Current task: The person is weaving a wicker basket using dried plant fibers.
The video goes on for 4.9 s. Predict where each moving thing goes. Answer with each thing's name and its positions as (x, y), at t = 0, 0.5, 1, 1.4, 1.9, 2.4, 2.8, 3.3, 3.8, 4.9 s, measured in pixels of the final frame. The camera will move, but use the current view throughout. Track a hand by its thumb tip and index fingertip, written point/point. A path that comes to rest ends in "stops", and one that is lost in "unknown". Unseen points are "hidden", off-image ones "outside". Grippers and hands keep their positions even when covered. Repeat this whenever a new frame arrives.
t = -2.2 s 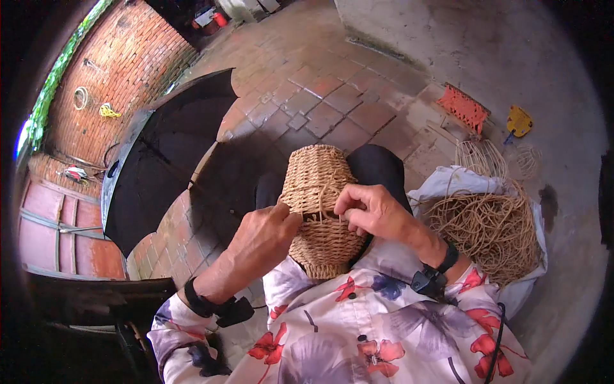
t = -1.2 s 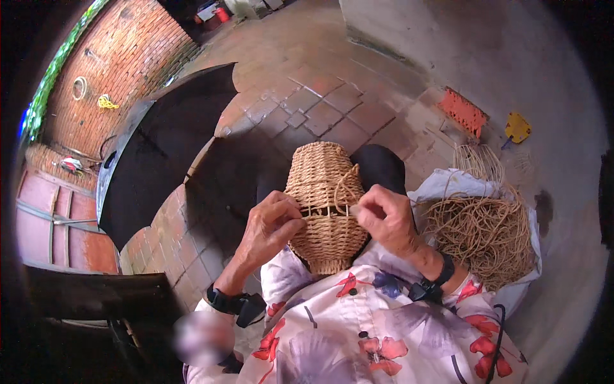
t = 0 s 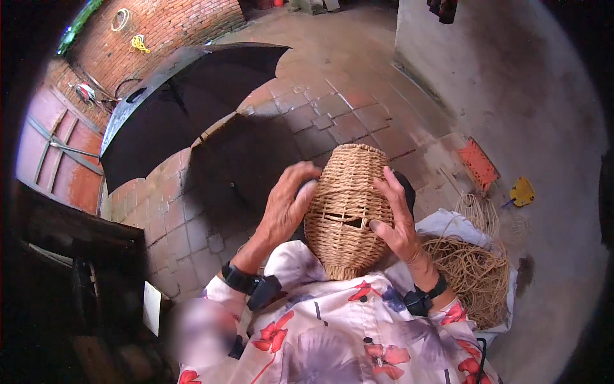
twisted plant fiber strand: (297, 210) (292, 212) (318, 210) (301, 217) (305, 214) (297, 224) (298, 216) (387, 218) (362, 217) (349, 217)
left hand: (311, 184)/(314, 173) (277, 204)/(277, 198) (309, 222)/(315, 213) (289, 221)/(288, 217) (298, 218)/(303, 212) (289, 228)/(288, 235) (298, 200)/(296, 182) (330, 200)/(332, 181) (323, 206)/(329, 183) (326, 214)/(327, 210)
right hand: (374, 226)/(377, 181) (379, 224)/(381, 179) (378, 223)/(380, 177) (375, 221)/(379, 175) (391, 221)/(393, 172) (391, 217)/(395, 166) (385, 221)/(393, 172) (411, 211)/(405, 205) (384, 237)/(386, 225) (371, 221)/(369, 211)

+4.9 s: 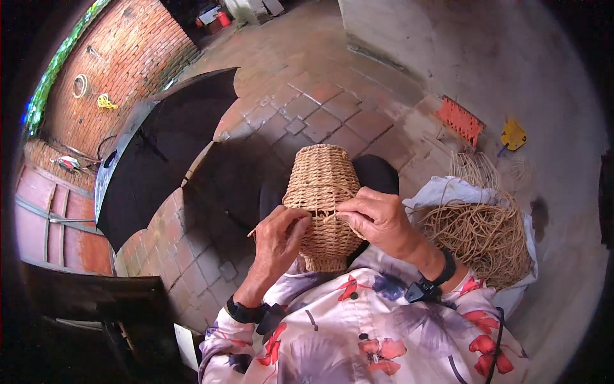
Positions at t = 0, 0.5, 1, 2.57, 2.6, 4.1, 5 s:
twisted plant fiber strand: (332, 216) (326, 211) (328, 216) (291, 224) (290, 224) (266, 226) (266, 224)
left hand: (304, 220)/(304, 216) (308, 221)/(308, 214) (306, 223)/(307, 215) (252, 210)/(259, 216) (252, 210)/(259, 215) (310, 218)/(311, 213) (311, 216)/(311, 215)
right hand: (346, 217)/(340, 207) (329, 211)/(335, 210) (325, 223)/(323, 217) (352, 220)/(334, 218) (352, 220)/(334, 218) (351, 200)/(356, 196) (336, 211)/(337, 206)

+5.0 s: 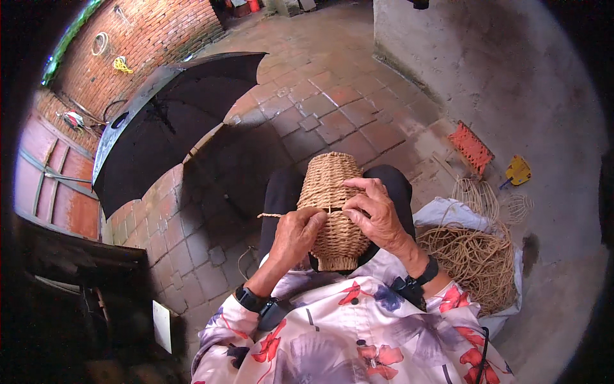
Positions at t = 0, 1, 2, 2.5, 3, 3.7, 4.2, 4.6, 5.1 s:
woven wicker basket: (334, 209) (334, 210) (352, 213) (348, 218) (345, 220) (342, 219) (341, 220) (343, 219) (346, 217)
twisted plant fiber strand: (272, 215) (276, 218) (284, 216) (257, 217) (249, 259) (289, 214) (275, 234) (284, 246) (295, 254)
left hand: (322, 215)/(320, 214) (285, 223)/(283, 222) (305, 241)/(309, 219) (208, 215)/(219, 199) (243, 239)/(256, 232) (306, 239)/(305, 239) (310, 239)/(308, 240) (308, 230)/(309, 232) (323, 240)/(321, 245)
right hand: (348, 214)/(351, 209) (366, 170)/(366, 161) (366, 146)/(364, 140) (351, 160)/(351, 153) (360, 162)/(360, 152) (361, 170)/(362, 156) (357, 175)/(358, 159) (353, 173)/(356, 158) (339, 160)/(347, 148)

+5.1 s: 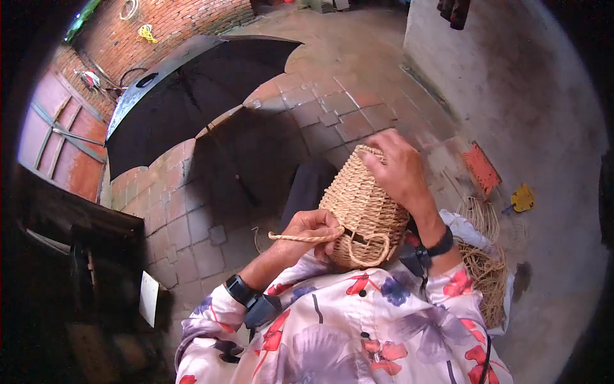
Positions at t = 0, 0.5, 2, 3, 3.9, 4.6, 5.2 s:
woven wicker basket: (363, 209) (360, 212) (360, 212) (360, 209) (343, 209) (350, 219) (361, 212)
twisted plant fiber strand: (307, 238) (291, 220) (280, 212) (301, 205) (295, 255) (317, 222) (323, 213)
left hand: (337, 228)/(334, 233) (265, 210)/(262, 212) (273, 219)/(272, 212) (321, 214)/(317, 215) (315, 224)/(316, 230) (294, 205)/(291, 204) (294, 212)/(290, 207)
right hand: (365, 153)/(373, 144) (363, 156)/(368, 151) (372, 154)/(373, 149) (373, 155)/(372, 147) (350, 150)/(350, 149) (375, 239)/(376, 223) (480, 242)/(475, 249)

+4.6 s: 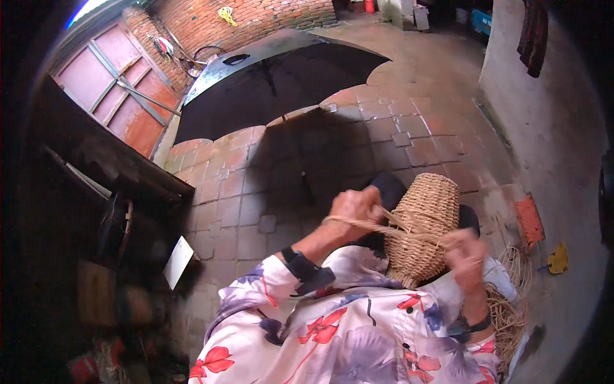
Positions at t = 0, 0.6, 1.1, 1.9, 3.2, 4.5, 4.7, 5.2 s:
twisted plant fiber strand: (386, 228) (385, 224) (351, 216) (358, 207) (355, 216) (356, 229) (367, 230) (374, 235)
left hand: (375, 205)/(371, 204) (372, 212)/(368, 207) (326, 200)/(317, 192) (373, 231)/(375, 225) (315, 202)/(318, 200) (287, 226)/(289, 215) (370, 233)/(373, 216) (375, 234)/(372, 231)
right hand: (443, 252)/(446, 237) (516, 283)/(510, 290) (471, 260)/(476, 244) (459, 261)/(465, 251) (463, 259)/(466, 251) (467, 247)/(471, 239) (459, 194)/(462, 187) (456, 198)/(456, 198)

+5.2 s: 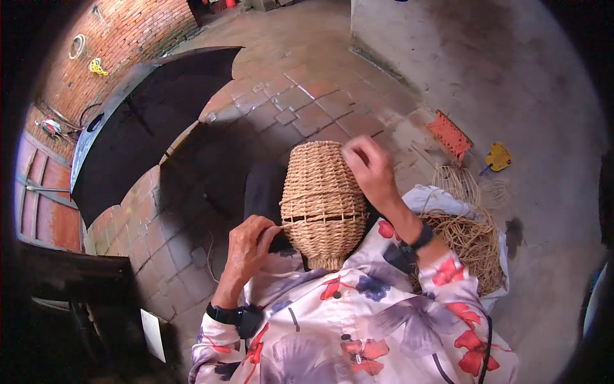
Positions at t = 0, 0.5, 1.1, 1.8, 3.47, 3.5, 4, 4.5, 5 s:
woven wicker basket: (322, 204) (324, 204) (327, 205) (322, 196) (329, 187) stops
twisted plant fiber strand: (286, 226) (288, 224) (257, 237) (296, 198) (260, 206) (259, 207) (304, 220) (304, 213) (337, 220)
left hand: (276, 229)/(272, 227) (279, 227)/(274, 224) (225, 262)/(224, 258) (288, 219)/(291, 219) (219, 196)/(223, 193) (214, 197)/(219, 193) (292, 201)/(294, 201) (300, 204)/(300, 207) (317, 208)/(316, 213)
right hand: (346, 154)/(348, 154) (360, 223)/(361, 218) (307, 150)/(315, 148) (321, 142)/(323, 133) (331, 127)/(332, 124) (332, 126)/(333, 124) (343, 126)/(341, 121) (342, 128)/(339, 122) (332, 128)/(335, 128)

